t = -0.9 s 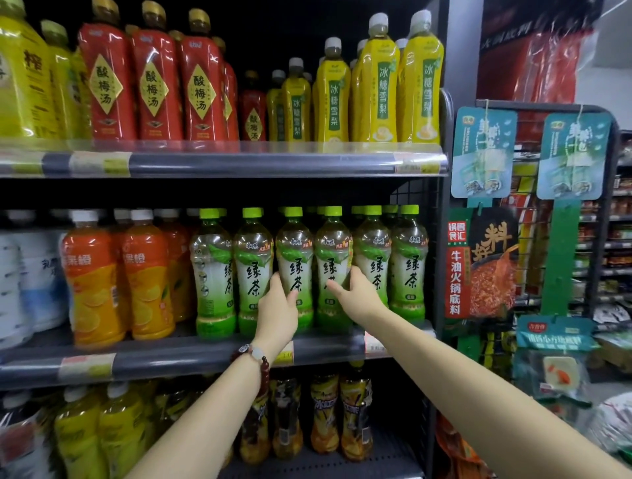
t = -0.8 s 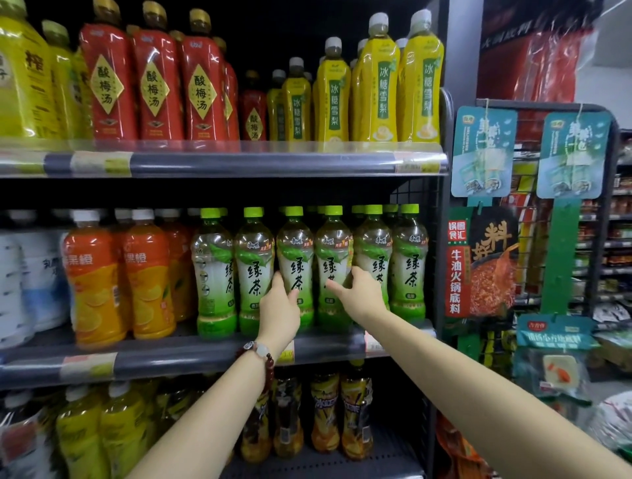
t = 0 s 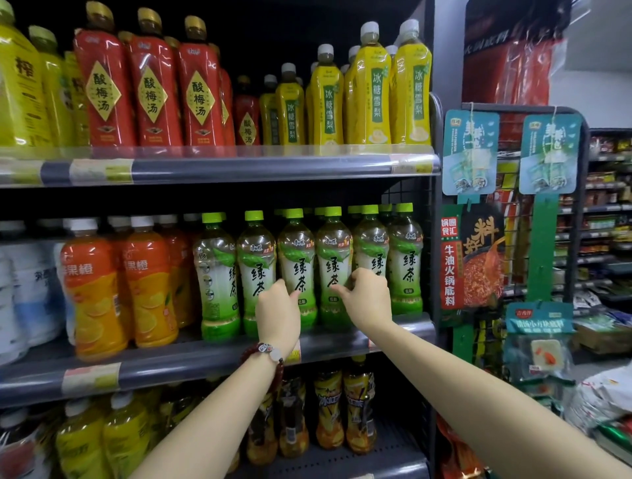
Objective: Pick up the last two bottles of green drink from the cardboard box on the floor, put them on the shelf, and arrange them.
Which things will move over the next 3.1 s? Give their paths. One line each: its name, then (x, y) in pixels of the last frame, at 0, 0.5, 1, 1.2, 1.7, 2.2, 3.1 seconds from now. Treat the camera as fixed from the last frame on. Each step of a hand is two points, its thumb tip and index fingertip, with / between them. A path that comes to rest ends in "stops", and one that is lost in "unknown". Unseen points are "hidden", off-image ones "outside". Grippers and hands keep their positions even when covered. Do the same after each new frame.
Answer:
left hand: (297, 286)/(284, 286) (283, 302)/(275, 293) (218, 292)/(198, 288) (223, 289)/(197, 278) (229, 296)/(205, 274) (225, 301)/(212, 280) (227, 311)/(207, 299)
right hand: (330, 283)/(350, 294) (326, 309)/(331, 295) (256, 297)/(275, 288) (250, 289)/(271, 284) (247, 288)/(275, 277) (248, 289)/(277, 273) (290, 301)/(293, 292)

